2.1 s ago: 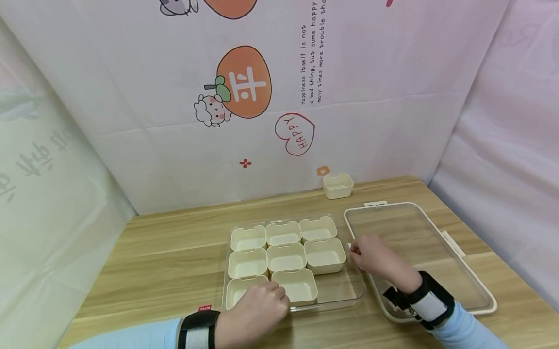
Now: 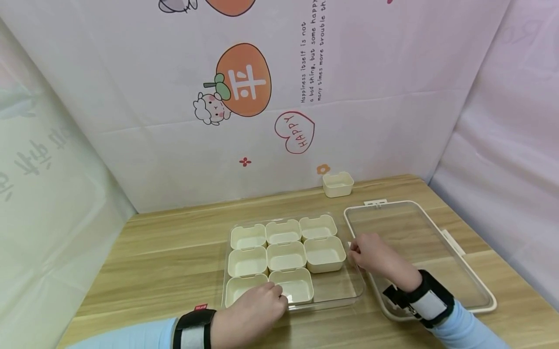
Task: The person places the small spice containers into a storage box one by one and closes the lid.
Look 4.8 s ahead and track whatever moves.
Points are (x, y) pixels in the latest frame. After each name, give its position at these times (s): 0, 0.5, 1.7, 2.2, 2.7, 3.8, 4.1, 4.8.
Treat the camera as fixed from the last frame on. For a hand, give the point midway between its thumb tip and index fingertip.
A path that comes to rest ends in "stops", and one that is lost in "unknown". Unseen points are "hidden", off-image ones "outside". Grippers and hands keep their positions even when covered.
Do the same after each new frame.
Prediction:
left hand: (279, 305) (292, 284) (327, 221) (335, 200) (336, 187) (340, 182) (340, 183) (338, 190)

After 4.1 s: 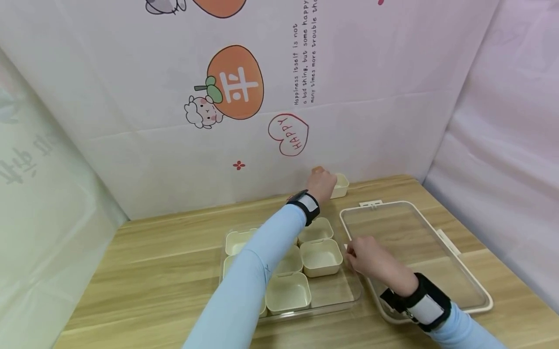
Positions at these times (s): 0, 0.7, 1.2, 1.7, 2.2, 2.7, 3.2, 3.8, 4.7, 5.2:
small cream spice container: (339, 186) (338, 185) (334, 190) (335, 190) (337, 188) (336, 182) (334, 186) (328, 192) (320, 214) (318, 227)
left hand: (335, 184) (333, 191) (331, 191) (332, 188) (334, 185) (332, 183) (329, 188) (319, 201) (309, 222) (307, 234)

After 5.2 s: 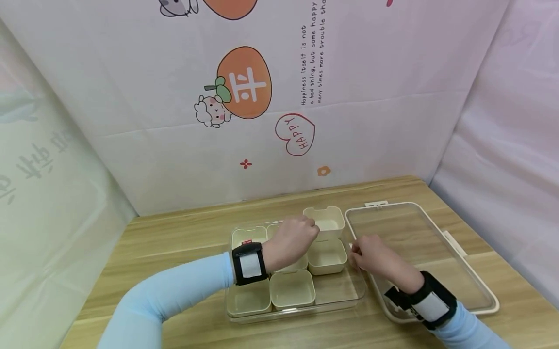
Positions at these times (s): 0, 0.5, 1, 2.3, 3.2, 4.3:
small cream spice container: (325, 223) (326, 232) (328, 249) (339, 278) (337, 282) (337, 282)
left hand: (312, 232) (310, 244) (309, 260) (322, 293) (325, 303) (323, 304)

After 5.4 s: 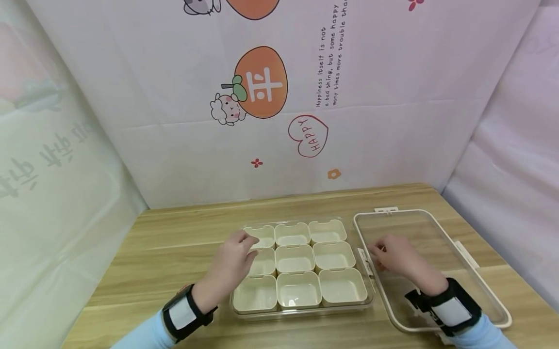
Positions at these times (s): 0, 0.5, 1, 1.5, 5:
clear storage box lid with cream rim: (428, 265) (428, 265) (428, 265) (428, 265) (408, 251)
left hand: (263, 249) (246, 251) stops
right hand: (376, 253) (387, 248) (403, 244) (430, 238) (455, 246)

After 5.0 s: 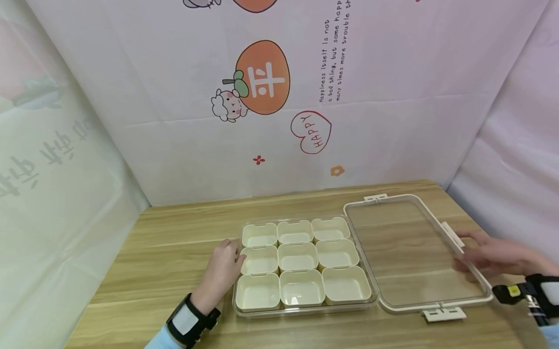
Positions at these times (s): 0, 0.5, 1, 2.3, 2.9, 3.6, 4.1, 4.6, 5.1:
clear storage box lid with cream rim: (413, 249) (415, 246) (408, 236) (402, 224) (400, 223) (404, 220) (406, 217) (413, 212) (405, 213)
right hand: (461, 244) (468, 247) (456, 247) (452, 232) (452, 235) unknown

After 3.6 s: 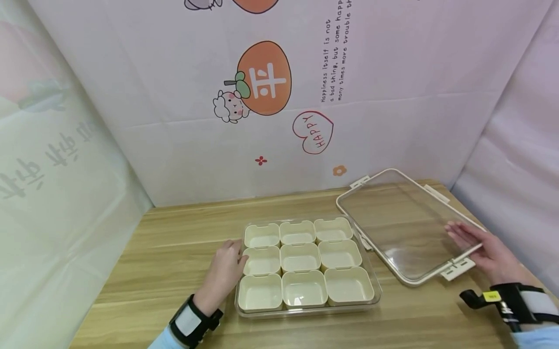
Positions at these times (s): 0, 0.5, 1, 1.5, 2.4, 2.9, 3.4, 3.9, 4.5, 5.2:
clear storage box lid with cream rim: (407, 220) (409, 218) (416, 212) (408, 213) (385, 219) (369, 225) (357, 229) (345, 233) (332, 239) (319, 247)
left hand: (250, 250) (250, 250) (251, 250) (251, 250) (250, 251) (249, 259) (248, 262) (248, 264) (236, 259) (215, 254)

